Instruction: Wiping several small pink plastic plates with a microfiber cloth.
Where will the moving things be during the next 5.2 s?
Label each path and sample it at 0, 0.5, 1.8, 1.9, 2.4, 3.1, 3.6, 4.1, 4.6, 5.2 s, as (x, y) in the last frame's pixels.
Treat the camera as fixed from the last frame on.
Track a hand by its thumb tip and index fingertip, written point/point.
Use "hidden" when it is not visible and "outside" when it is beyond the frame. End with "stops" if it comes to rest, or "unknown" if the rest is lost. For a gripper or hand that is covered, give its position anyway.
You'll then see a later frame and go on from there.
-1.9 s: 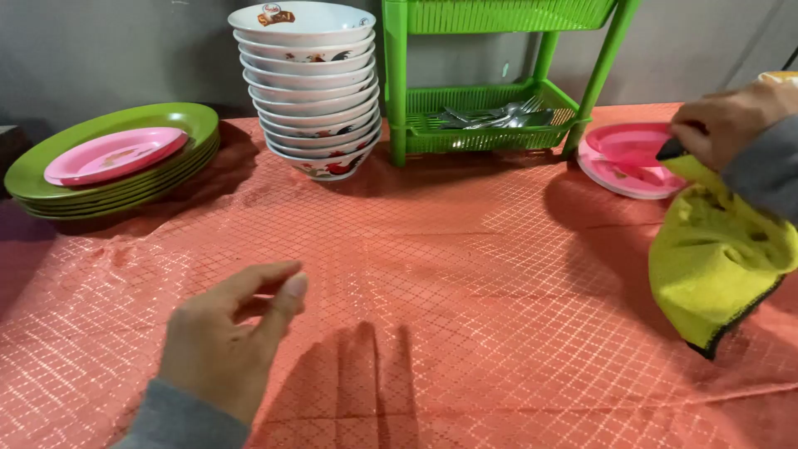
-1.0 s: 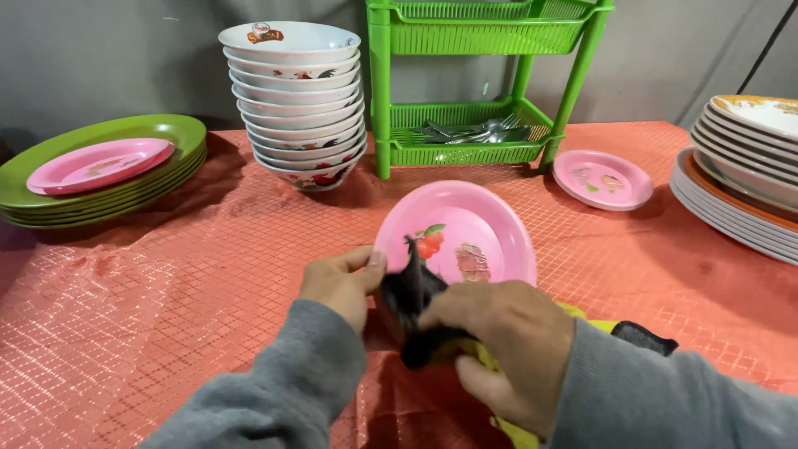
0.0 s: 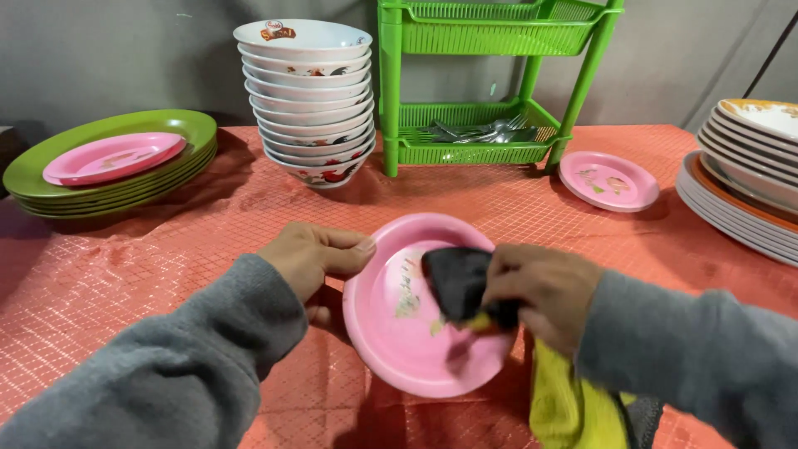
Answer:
yellow and black microfiber cloth: (549, 355) (597, 327) (556, 338) (562, 344) (554, 348) (564, 348) (564, 351) (566, 354) (577, 355) (573, 354)
small pink flowered plate: (431, 304) (466, 327) (457, 247) (463, 239) (473, 247) (439, 246) (434, 231) (449, 223) (453, 240) (432, 236)
left hand: (366, 248)/(379, 241) (393, 272)/(400, 260) (414, 263)/(419, 271) (409, 264)/(414, 269) (380, 253)/(399, 255) (405, 254)/(428, 252) (393, 242)/(421, 244) (384, 232)/(408, 233) (377, 240)/(408, 235) (385, 252)/(410, 243)
right hand: (528, 315)/(487, 304) (527, 247)/(509, 234) (546, 311)/(485, 282) (546, 309)/(486, 285) (567, 309)/(512, 293) (555, 286)/(510, 269) (543, 292)/(490, 265) (551, 285)/(494, 265) (563, 267)/(516, 254) (550, 275)/(510, 261)

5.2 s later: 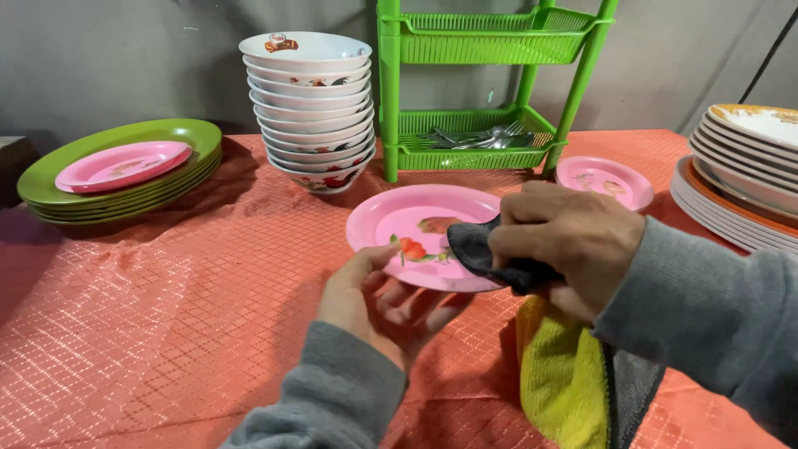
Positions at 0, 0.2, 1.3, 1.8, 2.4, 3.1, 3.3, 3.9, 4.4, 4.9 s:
yellow and black microfiber cloth: (574, 353) (569, 353) (576, 353) (579, 289) (552, 331) (535, 341) (537, 339) (516, 337) (518, 330) (523, 335)
small pink flowered plate: (434, 237) (440, 229) (470, 252) (487, 274) (459, 313) (406, 273) (411, 269) (432, 248) (432, 234) (445, 246)
left hand: (388, 253)/(412, 245) (402, 251)/(413, 244) (369, 202)/(416, 235) (418, 217)/(421, 211) (372, 255)/(375, 252) (302, 220)/(293, 259) (313, 248)/(314, 275) (351, 297)/(335, 287) (383, 257)/(372, 269) (379, 265)/(365, 276)
right hand: (550, 276)/(511, 261) (534, 279)/(490, 265) (512, 258)/(486, 229) (528, 154)/(542, 138) (505, 224)/(505, 213) (499, 235)/(505, 225) (494, 238)/(507, 234) (502, 228)/(512, 224) (524, 224)/(527, 216) (530, 219)/(536, 210)

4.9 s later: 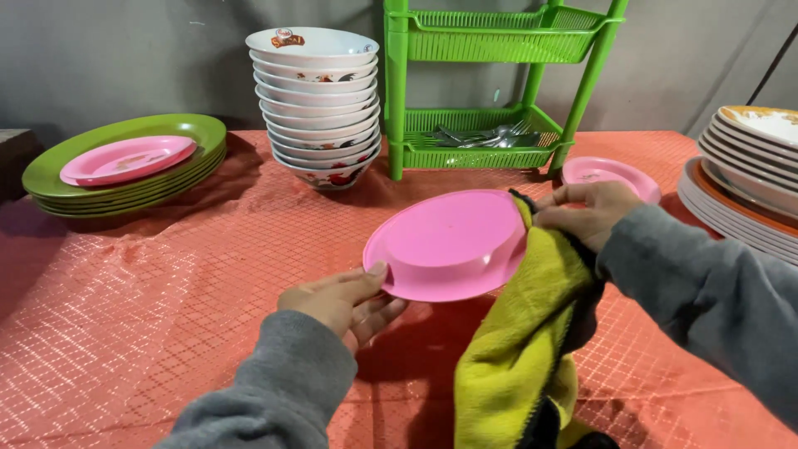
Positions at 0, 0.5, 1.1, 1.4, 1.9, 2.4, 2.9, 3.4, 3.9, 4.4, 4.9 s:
yellow and black microfiber cloth: (524, 334) (521, 342) (554, 344) (486, 343) (508, 345) (524, 314) (501, 349) (535, 323) (532, 311) (511, 334) (544, 348)
small pink flowered plate: (446, 244) (452, 230) (451, 256) (415, 231) (426, 228) (435, 218) (488, 197) (456, 227) (433, 202) (427, 183) (221, 139)
left hand: (380, 262)/(366, 273) (415, 272)/(401, 273) (362, 268)/(363, 286) (385, 267)/(390, 272) (418, 272)/(427, 281) (416, 264)/(426, 262) (439, 248)/(448, 249) (469, 265)/(478, 266) (458, 264)/(453, 259) (417, 215)/(420, 216) (197, 190)/(190, 148)
right hand: (532, 217)/(538, 208) (524, 216)/(526, 208) (533, 212)/(528, 194) (501, 215)/(518, 196) (478, 235)/(460, 196) (528, 175)/(525, 156) (441, 244)/(438, 219) (475, 165)/(469, 151) (539, 192)/(535, 160) (514, 236)/(504, 207) (570, 279)/(559, 263)

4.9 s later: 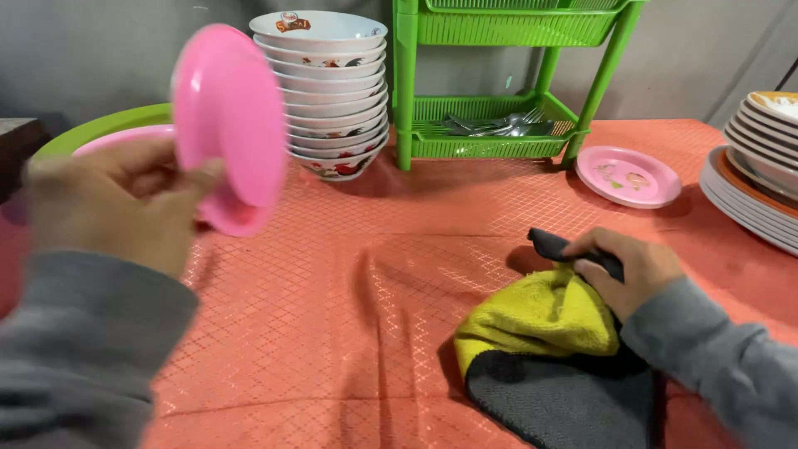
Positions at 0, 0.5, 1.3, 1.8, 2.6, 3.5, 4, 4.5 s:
yellow and black microfiber cloth: (557, 343) (543, 349) (664, 311) (634, 306) (493, 319) (561, 308) (560, 316) (575, 278)
small pink flowered plate: (229, 128) (143, 138) (125, 144) stops
small pink flowered plate: (627, 176) (627, 176) (625, 173) (562, 153) (476, 264) (473, 258) (452, 267) (499, 314)
left hand: (206, 180)/(198, 138) (152, 172)/(117, 158) (300, 321)/(295, 299) (404, 266)/(423, 284) (401, 251)/(415, 239) (399, 235)/(416, 231) (380, 232)/(397, 226) (428, 228)/(445, 237)
right hand: (585, 274)/(574, 257) (579, 268)/(575, 250) (662, 207)/(650, 194) (605, 167)/(592, 158) (508, 333)/(471, 302) (531, 323)/(491, 297) (555, 301)/(523, 286) (501, 215)/(460, 199)

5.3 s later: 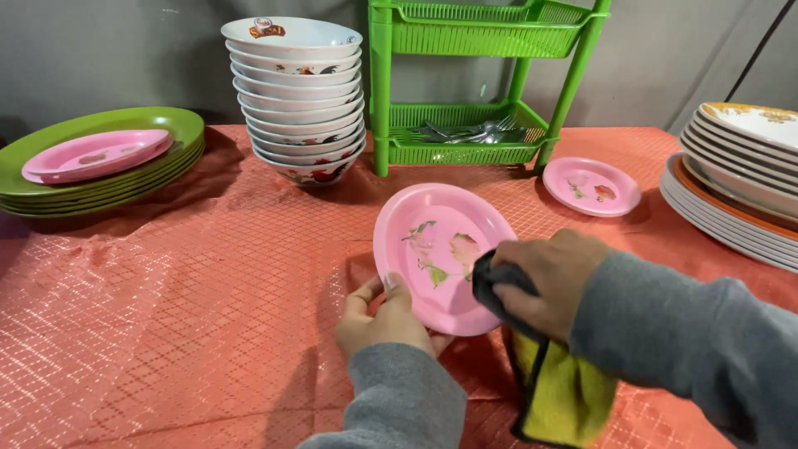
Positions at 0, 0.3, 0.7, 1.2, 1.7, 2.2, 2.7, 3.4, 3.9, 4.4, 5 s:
yellow and black microfiber cloth: (555, 362) (555, 348) (530, 341) (512, 323) (527, 334) (529, 341) (519, 350) (540, 350) (559, 308) (576, 269) (498, 352)
small pink flowered plate: (446, 258) (448, 200) (440, 190) (430, 189) (413, 205) (402, 205) (403, 240) (434, 256) (441, 219) (479, 273) (416, 223)
left hand: (394, 280)/(384, 274) (401, 239)/(403, 239) (405, 237)/(402, 244) (385, 227)/(399, 219) (371, 209)/(374, 212) (351, 183)/(390, 178) (348, 201)/(397, 211) (349, 228)/(364, 232) (347, 188)/(376, 181) (419, 255)/(430, 239) (390, 250)/(381, 233)
right hand: (508, 294)/(505, 278) (508, 284)/(492, 243) (504, 276)/(475, 232) (486, 244)/(467, 223) (488, 267)/(470, 230) (494, 269)/(470, 232) (474, 308)/(453, 266) (522, 290)/(478, 266) (496, 240)/(482, 210) (490, 184)/(484, 178) (505, 244)/(510, 237)

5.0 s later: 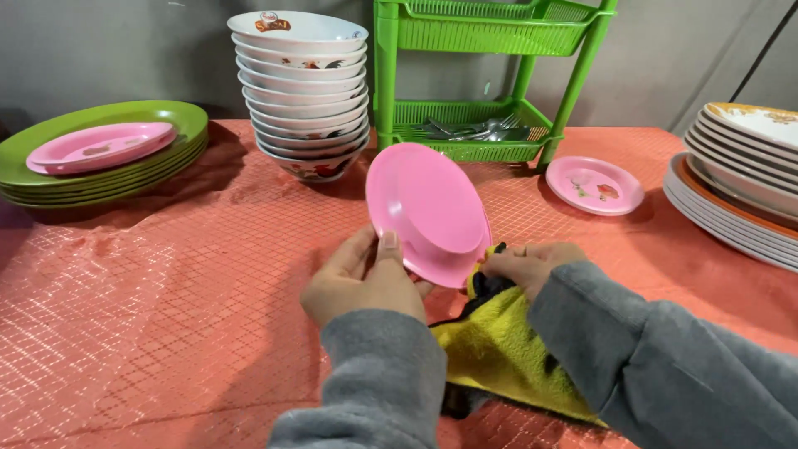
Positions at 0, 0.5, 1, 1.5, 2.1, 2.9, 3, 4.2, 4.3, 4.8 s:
yellow and black microfiber cloth: (505, 347) (535, 335) (537, 322) (552, 320) (576, 290) (546, 354) (583, 314) (617, 313) (653, 289) (670, 261)
small pink flowered plate: (428, 215) (437, 190) (439, 180) (452, 202) (479, 233) (430, 213) (460, 265) (138, 122) (125, 130) (125, 130)
small pink flowered plate: (595, 185) (595, 185) (595, 185) (595, 185) (595, 185) (595, 185) (595, 185) (595, 185) (598, 180) (587, 170)
left hand: (402, 239)/(393, 223) (457, 255)/(438, 256) (403, 228)/(379, 236) (409, 243)/(399, 244) (428, 227)/(427, 218) (360, 188)/(375, 181) (393, 218)/(412, 209) (144, 145)/(119, 114) (190, 154)/(175, 139) (272, 324)/(277, 321)
right hand: (516, 239)/(521, 232) (500, 232)/(525, 226) (508, 203)/(527, 201) (520, 205)/(542, 202) (527, 162)/(519, 135) (545, 254)/(526, 225) (541, 187)/(527, 167) (594, 224)/(600, 215) (615, 214)/(619, 181) (622, 175)/(622, 171)

